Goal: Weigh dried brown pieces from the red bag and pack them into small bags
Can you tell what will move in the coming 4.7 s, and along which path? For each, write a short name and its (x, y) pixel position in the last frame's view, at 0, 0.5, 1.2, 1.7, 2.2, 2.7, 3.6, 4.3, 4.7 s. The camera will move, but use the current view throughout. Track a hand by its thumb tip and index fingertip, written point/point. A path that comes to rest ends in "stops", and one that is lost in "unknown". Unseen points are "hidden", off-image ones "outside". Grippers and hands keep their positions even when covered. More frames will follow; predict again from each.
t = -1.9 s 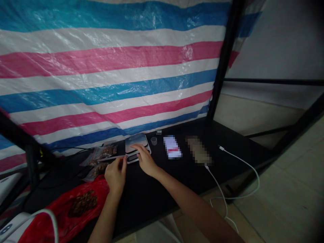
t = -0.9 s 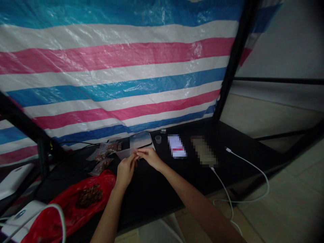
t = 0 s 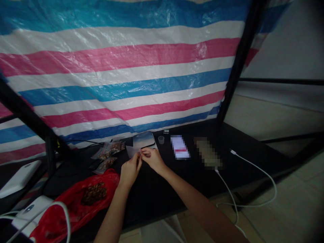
small clear zip bag: (133, 152) (137, 150) (134, 149) (133, 149) (138, 148) (139, 149) (144, 156) stops
left hand: (141, 159)/(140, 158) (143, 160)/(141, 160) (141, 159)/(141, 157) (140, 158)/(139, 159) (143, 158)/(141, 159) (139, 158)/(137, 160) (147, 162)/(143, 150) (146, 160)/(139, 150) (145, 159)/(140, 152)

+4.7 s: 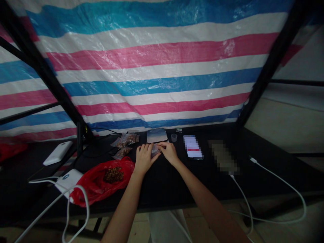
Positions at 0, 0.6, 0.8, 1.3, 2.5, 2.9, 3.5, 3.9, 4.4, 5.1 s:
small clear zip bag: (155, 150) (152, 148) (152, 143) (153, 137) (153, 137) (153, 137) (153, 137) (159, 135) (156, 131) (154, 137)
small clear plastic cup: (174, 137) (174, 137) (176, 136) (170, 136) (124, 168) (125, 168) (157, 139) (166, 133) (157, 127) (147, 142)
red plastic bag of dried brown pieces: (105, 180) (105, 180) (105, 180) (105, 180) (113, 173) (115, 173) (103, 183) stops
left hand: (159, 153)/(154, 146) (157, 152)/(151, 143) (158, 146)/(151, 137) (136, 146)/(131, 138) (105, 177)/(107, 172) (107, 177)/(109, 173) (145, 152)/(143, 140) (161, 140)/(159, 129) (160, 133)/(157, 128) (146, 138)/(144, 130)
right hand: (158, 146)/(155, 146) (173, 138)/(174, 132) (174, 136)/(175, 131) (167, 138)/(169, 131) (127, 173)/(123, 169) (126, 173)/(122, 167) (155, 143)/(155, 136) (166, 136)/(164, 131) (159, 128)/(155, 127) (152, 147)/(149, 141)

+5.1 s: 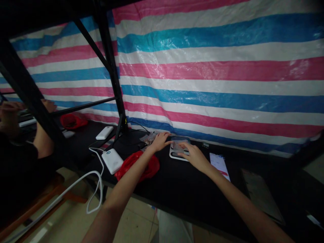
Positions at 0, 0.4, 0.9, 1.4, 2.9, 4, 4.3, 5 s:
small clear plastic cup: (175, 146) (143, 170) (149, 180) (164, 173) (161, 167) (144, 171) (158, 166) (160, 167)
red plastic bag of dried brown pieces: (137, 166) (135, 171) (139, 172) (140, 172) (139, 170) (137, 171) (147, 174) (152, 177)
left hand: (173, 143)/(172, 135) (145, 162)/(150, 153) (151, 164)/(153, 161) (151, 164)/(151, 161) (139, 164)/(143, 164) (152, 154)/(152, 154) (150, 156)/(151, 153) (151, 159)/(150, 157)
right hand: (179, 153)/(177, 146) (143, 177)/(142, 167) (149, 187)/(147, 177) (163, 177)/(162, 168) (159, 169)/(159, 166) (143, 180)/(144, 169) (157, 171)/(157, 162) (163, 168)/(159, 165)

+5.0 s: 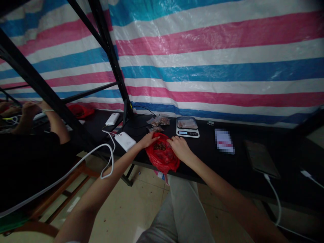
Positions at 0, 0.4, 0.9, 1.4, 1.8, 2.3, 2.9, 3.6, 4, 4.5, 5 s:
small clear zip bag: (187, 124) (187, 124) (187, 124) (187, 124) (187, 124) (187, 124) (187, 124) (187, 124) (191, 123) (190, 116) (189, 116)
small clear plastic cup: (170, 143) (170, 146) (169, 143) (173, 142) (172, 143) (169, 142) (174, 142) (198, 128) (202, 121) (196, 112) (197, 113)
red plastic bag of dried brown pieces: (163, 152) (164, 152) (165, 151) (168, 147) (165, 146) (167, 145) (167, 144) (161, 143) stops
left hand: (160, 138)/(158, 136) (159, 147)/(155, 136) (164, 140)/(162, 141) (165, 131)/(166, 131) (159, 135)/(156, 133) (162, 140)/(162, 138) (160, 139)/(161, 134) (176, 128)/(176, 121) (195, 127)/(194, 120) (195, 120)/(194, 112) (193, 121)/(192, 113)
right hand: (172, 144)/(168, 141) (172, 146)/(170, 146) (172, 145)/(169, 142) (173, 146)/(173, 140) (175, 145)/(172, 142) (174, 145)/(171, 142) (174, 145)/(172, 139) (195, 131)/(196, 125) (202, 124)/(203, 119) (198, 114)/(194, 112) (200, 112)/(195, 109)

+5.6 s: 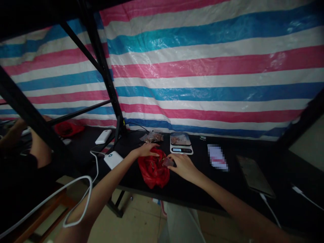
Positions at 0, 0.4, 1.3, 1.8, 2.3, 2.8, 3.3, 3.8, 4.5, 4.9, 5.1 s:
small clear plastic cup: (168, 162) (168, 166) (165, 162) (167, 162) (170, 162) (170, 160) (172, 160) (172, 157) (165, 166) (167, 166) (169, 163)
red plastic bag of dried brown pieces: (154, 167) (155, 173) (155, 168) (156, 167) (156, 168) (158, 167) (161, 162) (158, 168) stops
left hand: (157, 157)/(160, 147) (159, 162)/(162, 155) (160, 149)/(159, 151) (163, 147)/(162, 148) (160, 154)/(159, 157) (159, 150)/(159, 153) (164, 147)/(165, 146) (159, 156)/(158, 154) (158, 156)/(161, 157) (160, 153)/(163, 153) (154, 155)/(159, 152)
right hand: (169, 167)/(168, 160) (169, 171)/(167, 164) (165, 167)/(167, 161) (167, 165)/(168, 159) (173, 165)/(171, 160) (172, 160)/(171, 160) (172, 163)/(171, 156) (171, 162)/(170, 155) (166, 170)/(167, 164) (166, 169)/(166, 162) (168, 167)/(168, 161)

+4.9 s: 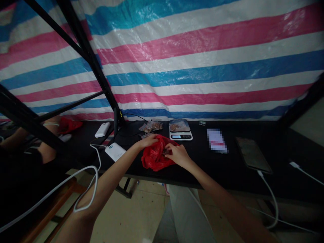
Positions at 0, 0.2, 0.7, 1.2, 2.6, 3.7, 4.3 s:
small clear plastic cup: (167, 152) (169, 149) (176, 143) (169, 154) (173, 150) (170, 153) (171, 153)
red plastic bag of dried brown pieces: (157, 153) (157, 153) (162, 160) (160, 156) (164, 154) (161, 157) (161, 157)
left hand: (159, 141)/(162, 140) (154, 143)/(158, 140) (167, 149)/(169, 144) (160, 139)/(159, 140) (157, 145)/(163, 133) (168, 144)/(166, 145) (171, 151)/(168, 147)
right hand: (166, 156)/(166, 149) (168, 154)/(168, 147) (173, 148)/(172, 140) (171, 159)/(169, 152) (173, 154)/(172, 148) (171, 156)/(170, 150) (170, 157)/(171, 150)

